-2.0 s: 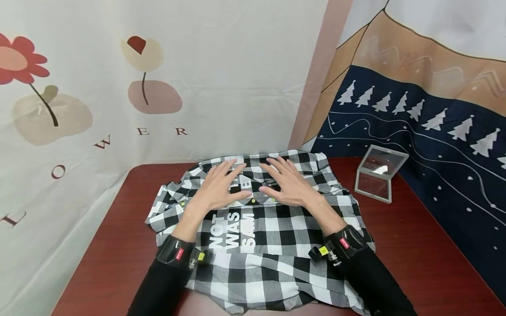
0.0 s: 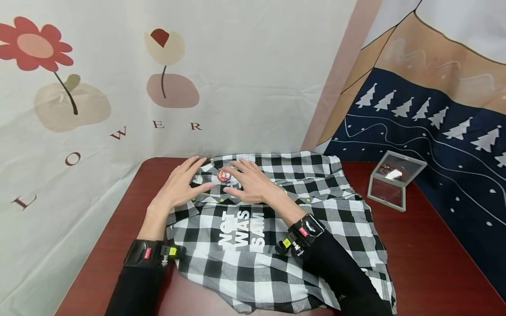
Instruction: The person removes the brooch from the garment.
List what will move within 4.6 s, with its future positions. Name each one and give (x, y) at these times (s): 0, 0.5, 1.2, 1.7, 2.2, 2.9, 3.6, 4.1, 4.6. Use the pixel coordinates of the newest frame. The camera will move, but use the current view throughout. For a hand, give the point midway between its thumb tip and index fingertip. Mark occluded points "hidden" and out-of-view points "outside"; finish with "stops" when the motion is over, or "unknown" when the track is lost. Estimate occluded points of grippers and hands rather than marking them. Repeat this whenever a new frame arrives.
right hand: (224, 179) (222, 177) (222, 179) (222, 177) (222, 174) (225, 169) stops

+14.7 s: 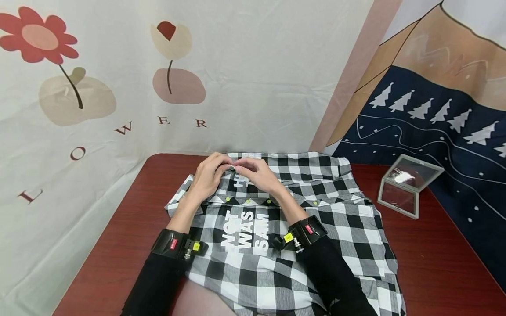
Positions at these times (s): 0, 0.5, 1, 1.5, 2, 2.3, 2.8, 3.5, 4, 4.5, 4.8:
round red and white brooch: (233, 165) (234, 166) (233, 164) (234, 164) (233, 165) (233, 165) (232, 165) (232, 164) (235, 164) (240, 159) (243, 157)
left hand: (232, 165) (233, 166) (227, 161) (229, 168) (232, 173) (230, 173) (230, 173) (229, 173) (229, 173) (227, 172) (224, 172)
right hand: (235, 167) (235, 168) (235, 166) (235, 164) (234, 165) (233, 166) (233, 166) (233, 166) (235, 166) (241, 160) (244, 157)

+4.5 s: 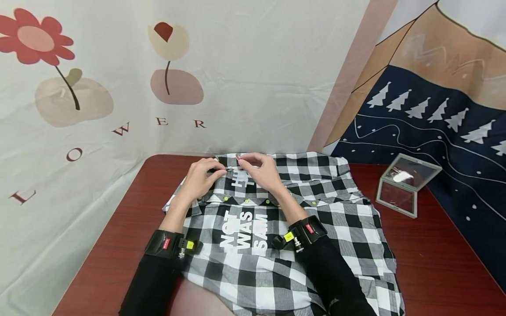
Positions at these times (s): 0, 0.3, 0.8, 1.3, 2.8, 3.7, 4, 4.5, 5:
round red and white brooch: (239, 160) (242, 157) (242, 156) (242, 155) (278, 160) (284, 166) (285, 169) (286, 174) (284, 170)
left hand: (226, 172) (223, 172) (221, 175) (231, 179) (252, 159) (274, 158) (277, 163) (283, 171) (280, 167)
right hand: (240, 160) (243, 157) (243, 156) (243, 155) (281, 162) (288, 164) (287, 166) (287, 170) (289, 164)

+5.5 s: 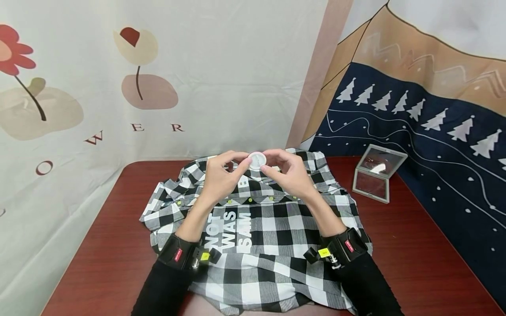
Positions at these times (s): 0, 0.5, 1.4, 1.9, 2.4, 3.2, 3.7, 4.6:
round red and white brooch: (257, 161) (259, 162) (262, 163) (261, 163) (261, 163) (259, 167) (260, 169) (276, 168)
right hand: (262, 163) (263, 163) (264, 164) (264, 163) (264, 163) (261, 165) (261, 167) (276, 170)

